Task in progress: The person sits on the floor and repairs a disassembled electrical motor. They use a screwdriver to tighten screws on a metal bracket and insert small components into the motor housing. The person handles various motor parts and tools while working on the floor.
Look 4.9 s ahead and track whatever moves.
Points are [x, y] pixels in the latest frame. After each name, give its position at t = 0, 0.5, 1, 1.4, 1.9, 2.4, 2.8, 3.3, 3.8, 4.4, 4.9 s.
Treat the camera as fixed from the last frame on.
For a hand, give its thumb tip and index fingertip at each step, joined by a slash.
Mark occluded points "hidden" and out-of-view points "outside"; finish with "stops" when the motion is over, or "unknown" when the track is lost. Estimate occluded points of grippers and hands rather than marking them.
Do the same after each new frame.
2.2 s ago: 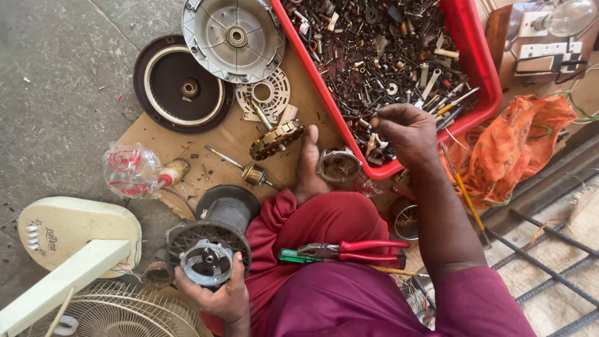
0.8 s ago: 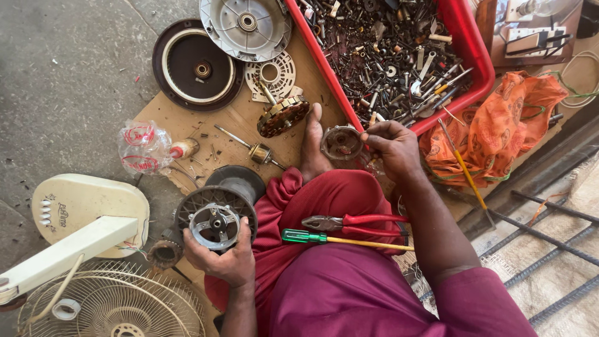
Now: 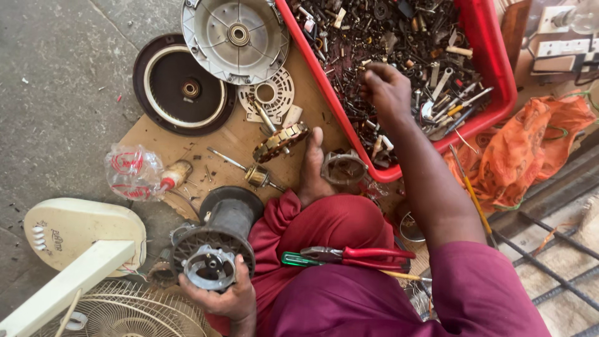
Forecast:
round silver motor end bracket: [211, 268] [212, 264] [213, 262] [214, 261] [218, 262] [215, 263] [213, 266] [207, 284] [205, 279] stops
green-handled screwdriver with yellow shaft: [348, 268] [348, 268] [348, 268] [348, 268] [348, 268] [348, 268] [348, 268] [348, 268] [348, 268] [351, 272] outside
small metal screw: hidden hidden hidden hidden [379, 37] [330, 116] [296, 170] [293, 175] [262, 311] [223, 303] [197, 285]
left hand: [238, 258]/[180, 274] [240, 253]/[184, 269] [240, 251]/[185, 266] [242, 250]/[187, 265] [244, 253]/[189, 268] [244, 252]/[186, 271] [235, 260]/[178, 281] [238, 288]/[173, 304] [255, 334]/[248, 325] [222, 308]/[219, 300] [204, 285]/[190, 286]
right hand: [367, 74]/[366, 65] [372, 54]/[368, 40] [369, 56]/[361, 42] [382, 43]/[378, 36] [386, 42]/[385, 35] [380, 105]/[368, 104] [299, 166]/[296, 163] [296, 169]/[295, 168] [273, 300]/[276, 299] [295, 299]/[295, 278] outside

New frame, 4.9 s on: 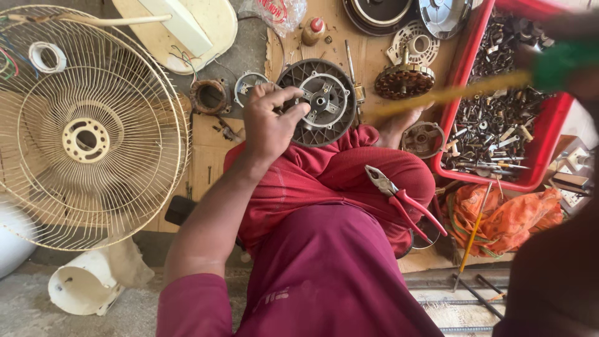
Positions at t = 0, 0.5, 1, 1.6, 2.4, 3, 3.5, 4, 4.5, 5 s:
round silver motor end bracket: [321, 100] [321, 98] [322, 99] [321, 97] [325, 99] [301, 86] [305, 91] [309, 92] [306, 100] [300, 99]
green-handled screwdriver with yellow shaft: [519, 79] [412, 42] [410, 40] [390, 48] hidden hidden [386, 25] [389, 48] [387, 59] [393, 48]
small metal screw: [305, 99] [329, 87] [330, 86] hidden hidden hidden hidden hidden hidden hidden
left hand: [307, 105]/[301, 93] [325, 108]/[324, 86] [326, 109]/[325, 88] [324, 110]/[311, 82] [332, 111]/[319, 90] [323, 108]/[319, 93] [321, 98]/[314, 80] [304, 97]/[308, 83] [305, 95]/[306, 78] [305, 96]/[305, 85]
right hand: [485, 113]/[484, 75] [443, 44]/[447, 17] [447, 42]/[450, 32] [495, 19]/[483, 8] outside outside [396, 54]/[421, 1] [374, 74]/[408, 31] [381, 77]/[413, 32] [378, 75]/[395, 42]

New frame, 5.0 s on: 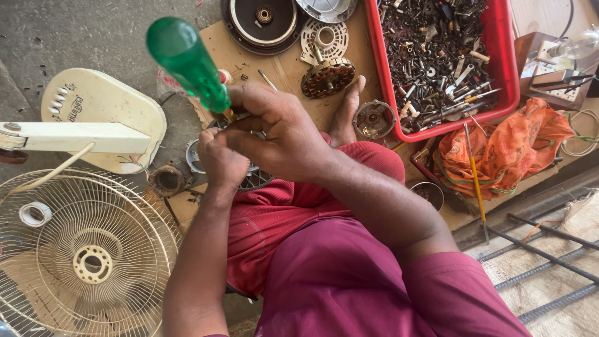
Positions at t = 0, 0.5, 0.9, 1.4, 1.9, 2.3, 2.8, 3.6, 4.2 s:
green-handled screwdriver with yellow shaft: [225, 109] [317, 67] [376, 188] [353, 215] [354, 215] [355, 215] [348, 203] stops
small metal screw: hidden hidden hidden hidden hidden hidden [272, 166] [258, 177] [257, 179]
left hand: [245, 142]/[239, 134] [251, 136]/[240, 129] [249, 139]/[241, 129] [253, 138]/[240, 127] [256, 136]/[242, 130] [243, 124]/[236, 127] [245, 163]/[258, 170] [246, 171]/[256, 167] [230, 170]/[254, 159]
right hand: [224, 134]/[215, 108] [294, 109]/[299, 75] [385, 207]/[380, 192] [363, 221]/[356, 214] [358, 212]/[354, 210] [360, 213]/[356, 210] [300, 169]/[295, 159] [304, 159]/[302, 150] [310, 156]/[308, 144]

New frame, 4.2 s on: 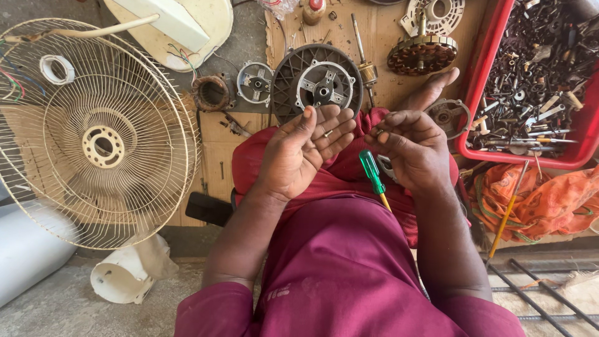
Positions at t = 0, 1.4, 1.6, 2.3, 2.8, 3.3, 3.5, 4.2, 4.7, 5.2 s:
left hand: [305, 111]/[334, 110] [304, 86]/[296, 91] [304, 86]/[297, 89] [307, 84]/[299, 89] [306, 82]/[299, 86] [305, 81]/[298, 86] stops
right hand: [388, 134]/[393, 121] [330, 79]/[329, 68] [329, 80]/[326, 68] [328, 81]/[322, 67] [322, 78]/[308, 70] [328, 76]/[321, 71] [331, 76]/[322, 69] [332, 74]/[324, 64] stops

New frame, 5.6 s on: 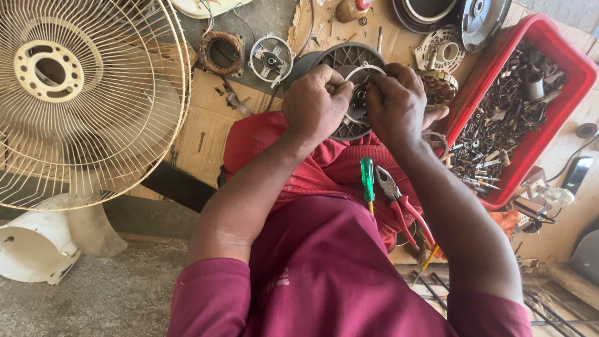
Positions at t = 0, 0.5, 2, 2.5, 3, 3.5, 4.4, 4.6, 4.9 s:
round silver motor end bracket: [360, 95] [363, 93] [363, 97] [363, 96] [362, 95] [362, 95] [354, 104] stops
left hand: [350, 83]/[340, 86] [351, 83]/[340, 85] [351, 85]/[340, 89] [352, 85]/[340, 88] [349, 84]/[339, 87] [351, 83]/[340, 85] [342, 92]/[333, 95] [342, 93]/[329, 83] [357, 111]/[345, 89]
right hand: [372, 88]/[373, 79] [379, 88]/[375, 76] [376, 88]/[374, 77] [376, 88]/[373, 78] [379, 94]/[374, 79] [378, 94]/[371, 82] [382, 104]/[379, 98] [387, 102]/[385, 93] [394, 102]/[388, 94]

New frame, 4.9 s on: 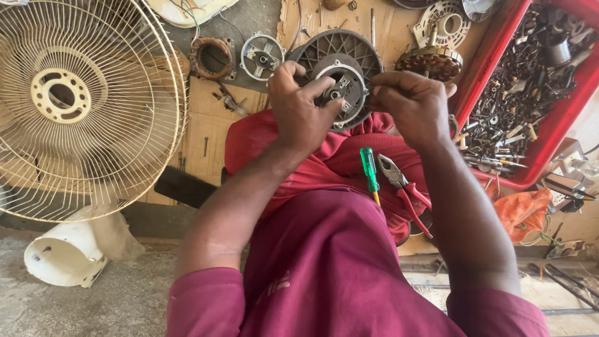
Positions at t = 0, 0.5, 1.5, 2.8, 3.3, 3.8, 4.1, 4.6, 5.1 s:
left hand: [344, 101]/[328, 80] [344, 97]/[332, 80] [340, 93]/[331, 81] [341, 96]/[333, 78] [337, 95]/[332, 77] [334, 94]/[331, 76] [333, 93]/[332, 75] [335, 95]/[332, 75] [336, 96]/[333, 75]
right hand: [380, 88]/[374, 79] [351, 87]/[346, 73] [348, 83]/[343, 73] [351, 82]/[343, 69] [344, 78]/[343, 71] [344, 78]/[344, 71] [345, 78]/[346, 73] [345, 80]/[342, 73] [346, 79]/[341, 71]

